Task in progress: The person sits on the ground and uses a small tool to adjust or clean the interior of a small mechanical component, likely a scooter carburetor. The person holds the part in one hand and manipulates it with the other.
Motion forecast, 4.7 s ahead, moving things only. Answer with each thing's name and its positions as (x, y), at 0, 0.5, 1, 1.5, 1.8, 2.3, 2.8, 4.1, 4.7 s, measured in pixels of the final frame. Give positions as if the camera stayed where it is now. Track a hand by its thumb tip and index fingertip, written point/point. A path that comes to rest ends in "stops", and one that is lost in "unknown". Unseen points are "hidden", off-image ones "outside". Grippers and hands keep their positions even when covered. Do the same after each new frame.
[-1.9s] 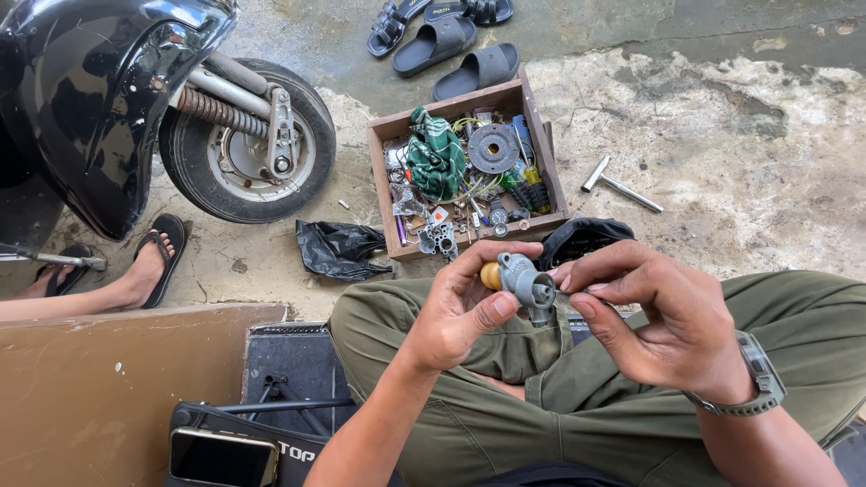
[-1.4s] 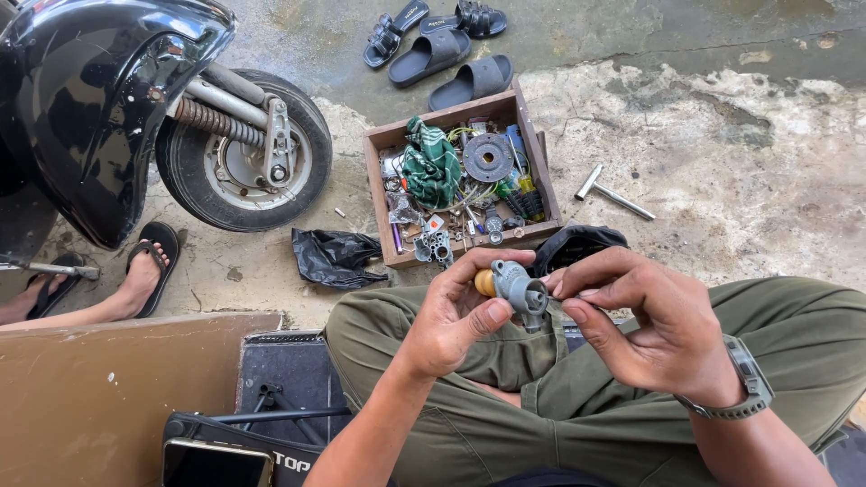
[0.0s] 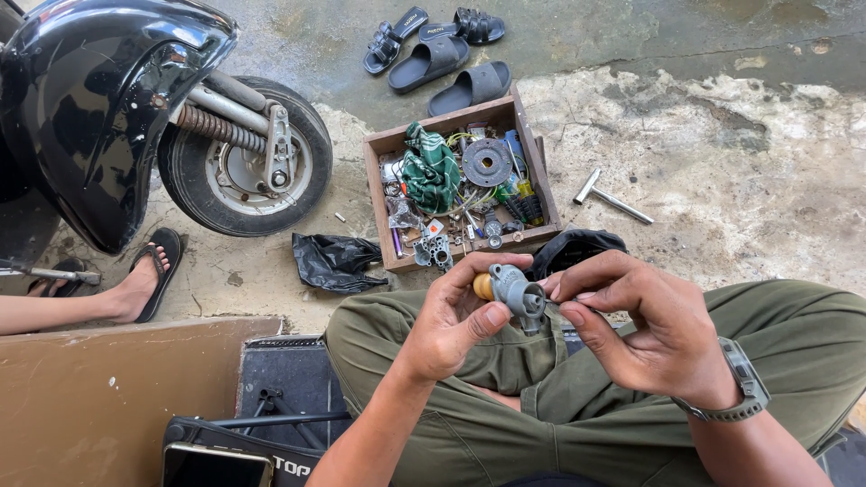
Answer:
right hand: (572, 312)/(592, 312) (571, 312)/(593, 313) (571, 313)/(593, 314) (568, 313)/(592, 314) (571, 313)/(594, 317) (567, 316)/(593, 317) (563, 317)/(591, 321) (553, 323)/(579, 319) (556, 317)/(587, 325)

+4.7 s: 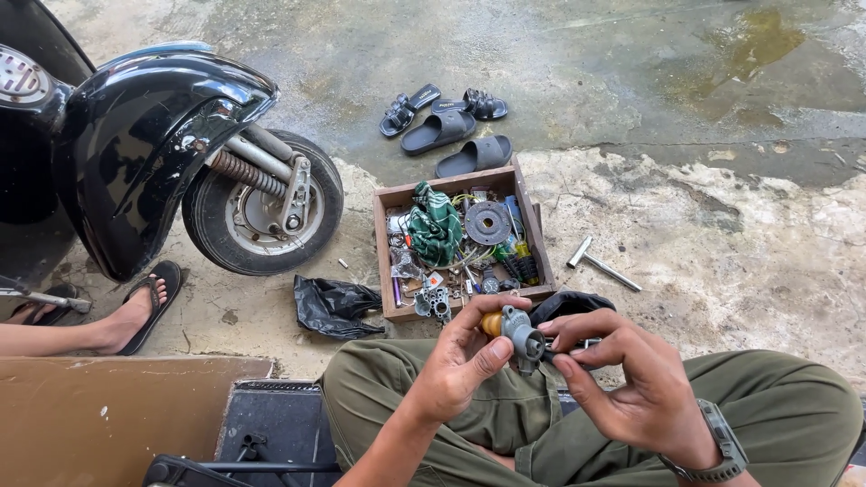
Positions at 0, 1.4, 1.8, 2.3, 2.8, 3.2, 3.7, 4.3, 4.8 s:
grey carburetor part with amber float: (516, 330) (515, 331) (514, 331) (510, 328) (499, 316) (502, 323) (502, 323) (506, 326) (510, 329)
thin metal pick tool: (576, 345) (566, 353) (566, 354) (562, 351) (562, 333) (554, 351) (555, 348) (559, 349) (564, 343)
left hand: (507, 342)/(526, 307) (503, 346)/(522, 309) (503, 345)/(520, 308) (496, 342)/(511, 304) (481, 326)/(499, 290) (490, 337)/(505, 299) (490, 338)/(505, 300) (497, 339)/(507, 301) (501, 342)/(511, 305)
right hand: (560, 362)/(588, 370) (551, 372)/(576, 375) (551, 372)/(573, 375) (549, 369)/(573, 374) (559, 348)/(577, 342) (548, 363)/(563, 361) (547, 357)/(572, 363) (550, 359)/(573, 367) (554, 353)/(577, 360)

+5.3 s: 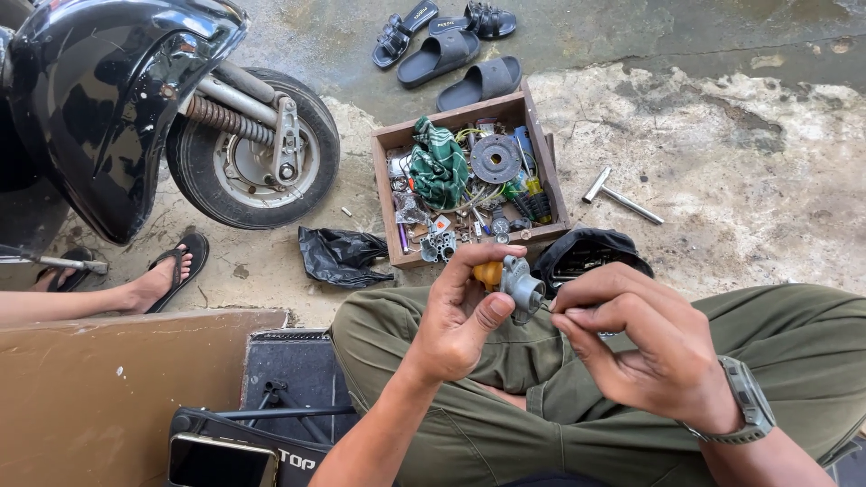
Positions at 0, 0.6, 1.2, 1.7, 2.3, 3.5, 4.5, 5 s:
grey carburetor part with amber float: (514, 281) (518, 284) (534, 317) (522, 298) (515, 284) stops
thin metal pick tool: (568, 311) (574, 297) (600, 290) (607, 290) (579, 304) stops
left hand: (506, 296)/(516, 254) (513, 303)/(523, 258) (517, 332)/(542, 286) (507, 311)/(527, 267) (500, 299)/(521, 256) (504, 297)/(523, 254) stops
right hand: (561, 320)/(585, 328) (571, 305)/(594, 309) (604, 309)/(633, 300) (597, 309)/(623, 303) (572, 324)/(591, 318) (561, 322)/(582, 320) (566, 319)/(586, 320) (567, 317)/(587, 320)

